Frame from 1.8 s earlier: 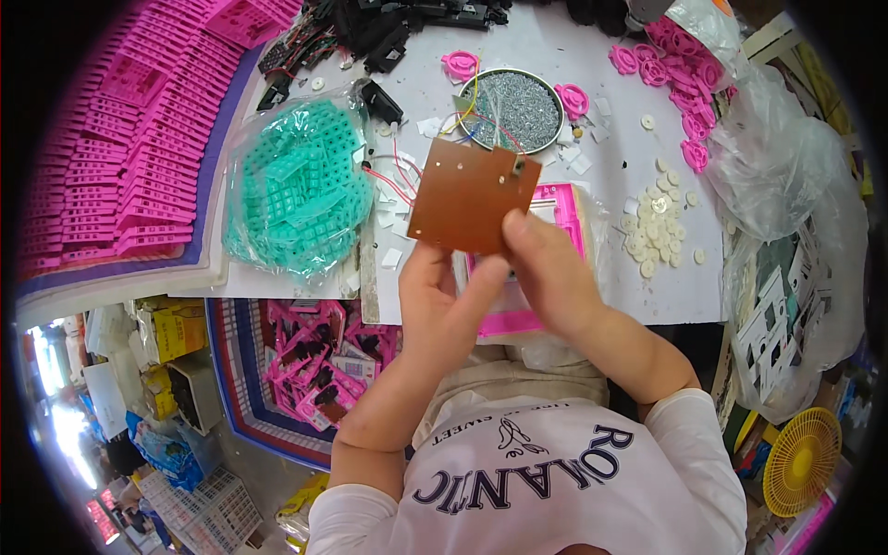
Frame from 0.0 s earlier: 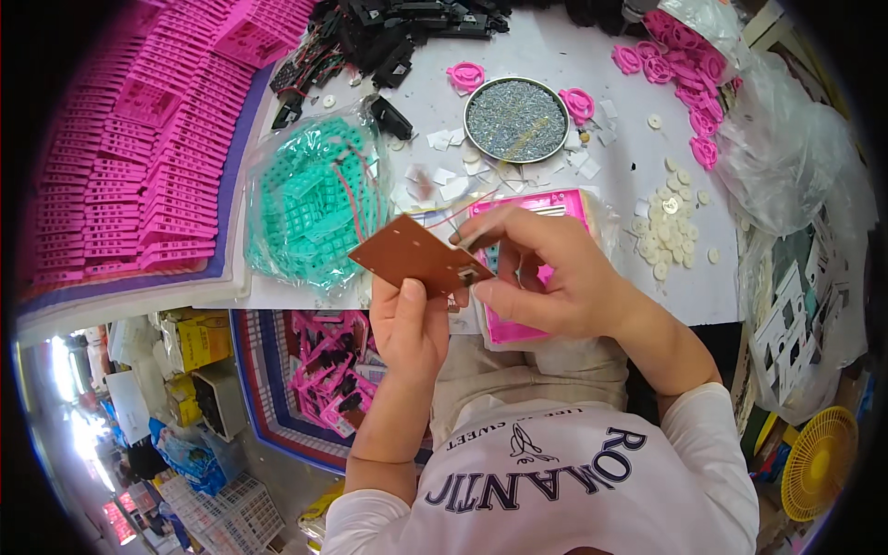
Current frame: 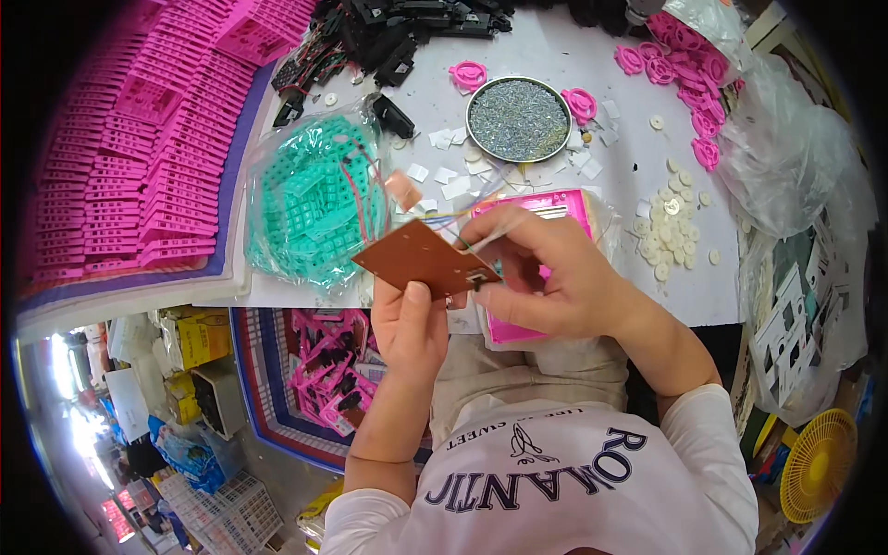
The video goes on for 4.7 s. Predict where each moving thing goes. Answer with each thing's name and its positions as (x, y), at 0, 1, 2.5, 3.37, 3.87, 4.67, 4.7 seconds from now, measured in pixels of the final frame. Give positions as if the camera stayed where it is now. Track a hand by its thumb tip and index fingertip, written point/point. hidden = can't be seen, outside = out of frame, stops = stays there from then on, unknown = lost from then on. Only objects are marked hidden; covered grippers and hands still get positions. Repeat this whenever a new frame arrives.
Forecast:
brown circuit board with wires: (423, 262) (472, 292) (523, 338) (522, 270) (520, 270) (516, 262) (515, 259)
left hand: (411, 282)/(416, 239) (453, 307)/(472, 277) (505, 352)/(521, 326) (508, 395)/(527, 359) (499, 351)/(500, 334) (520, 346)/(514, 292) (518, 343)/(514, 293)
right hand: (486, 300)/(470, 262) (515, 314)/(472, 263) (537, 330)/(517, 309) (509, 251)/(515, 239) (504, 250)/(511, 235) (532, 330)/(526, 277) (532, 329)/(526, 275)

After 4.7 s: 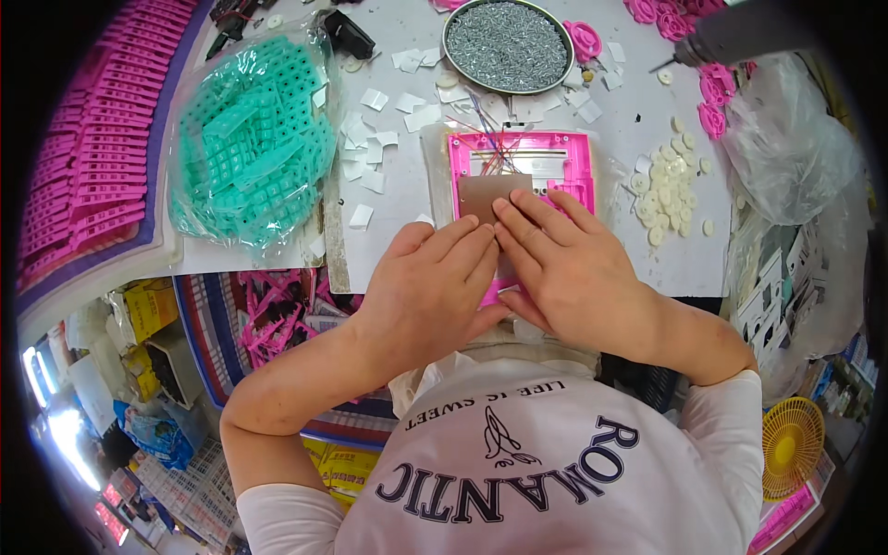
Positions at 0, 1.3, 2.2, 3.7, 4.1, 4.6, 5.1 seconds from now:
brown circuit board with wires: (495, 208) (502, 207) (498, 206) (488, 236) (493, 213) stops
gray electric screwdriver: (752, 31) (752, 31) (709, 213) (666, 237) (789, 182) (780, 193) (794, 250)
left hand: (496, 309)/(493, 249) (500, 228)/(501, 219) (512, 236)/(504, 230) (471, 237)/(511, 182) (494, 35)/(488, 39) (504, 7)/(485, 8) (548, 215)/(549, 208)
right hand: (513, 292)/(508, 228) (532, 299)/(520, 253) (621, 240)/(597, 152) (525, 276)/(515, 221) (781, 223)/(741, 109) (755, 221)/(714, 117) (792, 313)/(779, 203)

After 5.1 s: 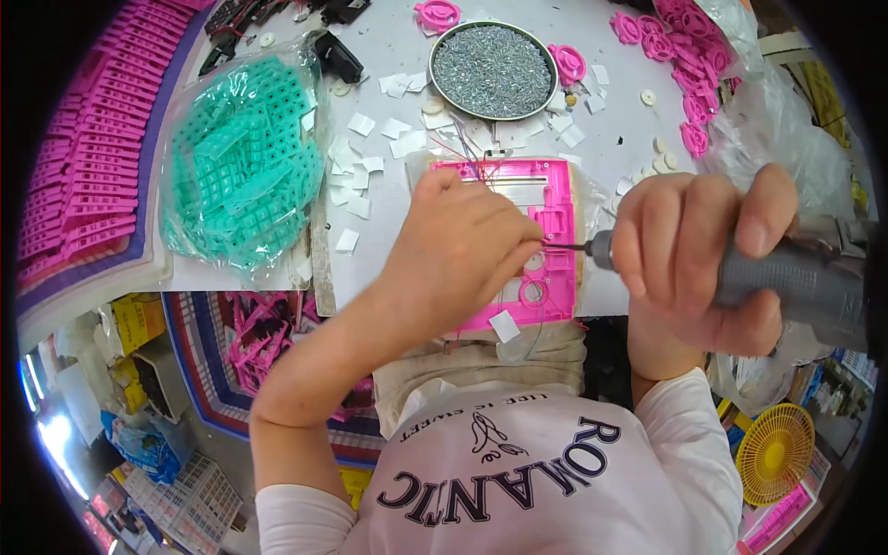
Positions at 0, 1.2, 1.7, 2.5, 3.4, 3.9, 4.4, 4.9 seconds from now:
gray electric screwdriver: (770, 273) (691, 208) (709, 250) (639, 173) (700, 45) stops
white adhesive backing square: (504, 326) (504, 326) (504, 326) (504, 326) (467, 268) (472, 276) hidden hidden
left hand: (531, 242)/(531, 235) (461, 103)/(454, 97) (481, 258)/(480, 254) (496, 309)/(486, 270) (452, 256)/(462, 256) (462, 280)/(464, 270) (467, 282)/(463, 272) (458, 281)/(459, 274)
right hand: (763, 338)/(752, 236) (518, 224)/(547, 186) (610, 318)/(574, 196) (423, 229)/(449, 190) (488, 271)/(489, 253) (484, 275)/(489, 268) stops

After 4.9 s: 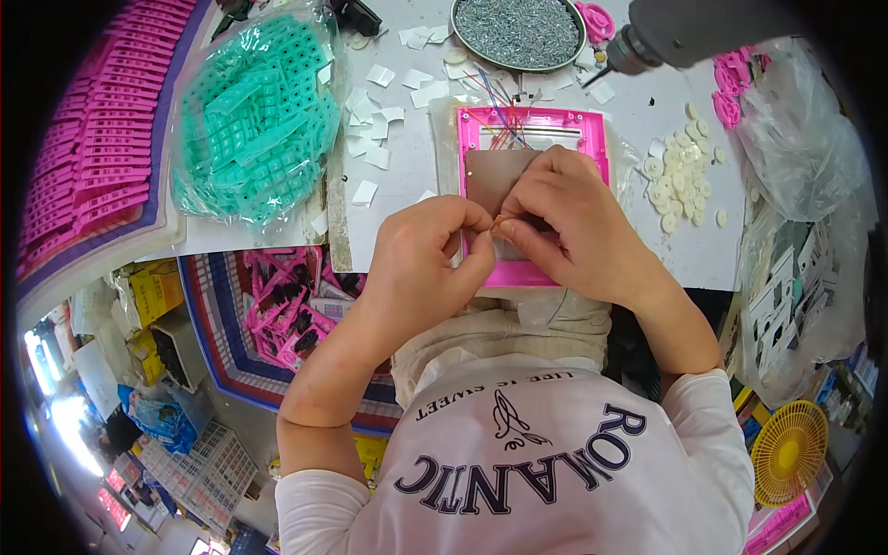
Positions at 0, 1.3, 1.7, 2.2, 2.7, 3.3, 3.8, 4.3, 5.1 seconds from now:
brown circuit board with wires: (499, 185) (499, 185) (499, 185) (499, 185) (525, 167) (509, 190) stops
pink plastic toy casing: (531, 196) (531, 196) (531, 196) (531, 196) (551, 174) (529, 200) (529, 200) (537, 197) (538, 198)
left hand: (480, 236)/(482, 229) (491, 232)/(510, 214) (490, 237)/(500, 223) (453, 253)/(433, 242) (464, 188)/(460, 207) (453, 210)/(468, 235) (478, 229)/(482, 232) (518, 263)/(524, 251) (526, 264)/(533, 255)
right hand: (513, 230)/(520, 220) (521, 268)/(515, 251) (520, 272)/(506, 250) (534, 284)/(503, 251) (540, 269)/(519, 220) (536, 289)/(513, 244) (544, 282)/(510, 250) (590, 313)/(566, 287) (567, 301)/(587, 265)

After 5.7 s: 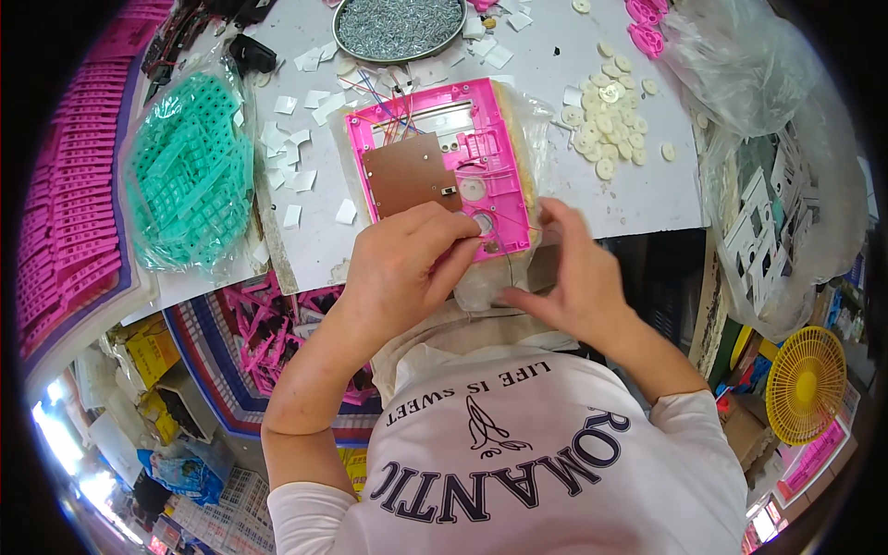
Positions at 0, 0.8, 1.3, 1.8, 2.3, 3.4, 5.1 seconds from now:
left hand: (471, 245)/(472, 233) (470, 249)/(467, 239) (458, 275)/(460, 262) (466, 275)/(484, 252) (477, 294)/(494, 252) (389, 142)/(383, 137) (377, 152)/(370, 144)
right hand: (525, 275)/(548, 207) (499, 252)/(498, 234) (525, 259)/(519, 246) (526, 253)/(513, 236) (546, 275)/(526, 238) (431, 127)/(426, 116) (418, 114)/(422, 103)

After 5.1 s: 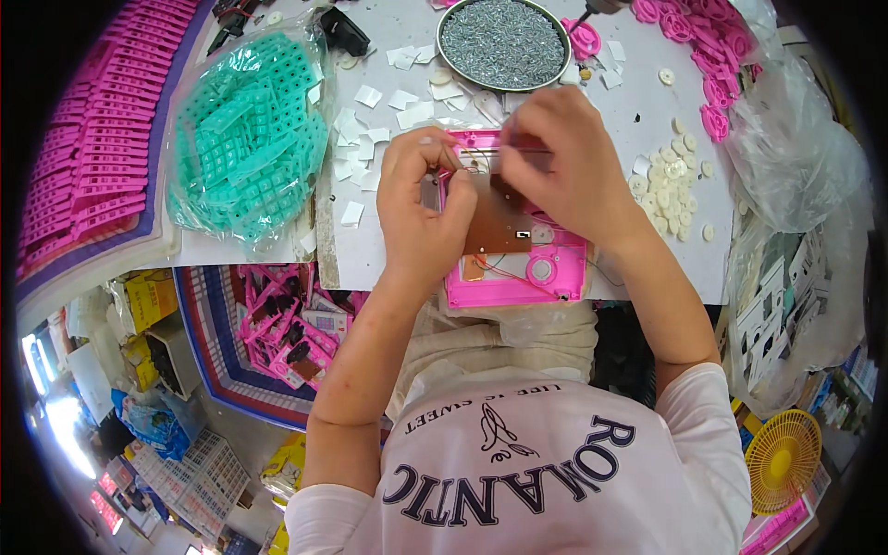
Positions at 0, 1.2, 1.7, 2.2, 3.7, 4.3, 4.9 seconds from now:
left hand: (457, 173)/(454, 164) (459, 162)/(451, 153) (504, 147)/(505, 134) (461, 144)/(466, 115) (447, 168)/(437, 165) (423, 174)/(422, 157) (416, 171)/(407, 173)
right hand: (509, 149)/(515, 139) (511, 156)/(507, 147) (538, 147)/(538, 113) (490, 226)/(482, 220) (507, 147)/(509, 132) (511, 144)/(519, 137) (519, 144)/(525, 138)

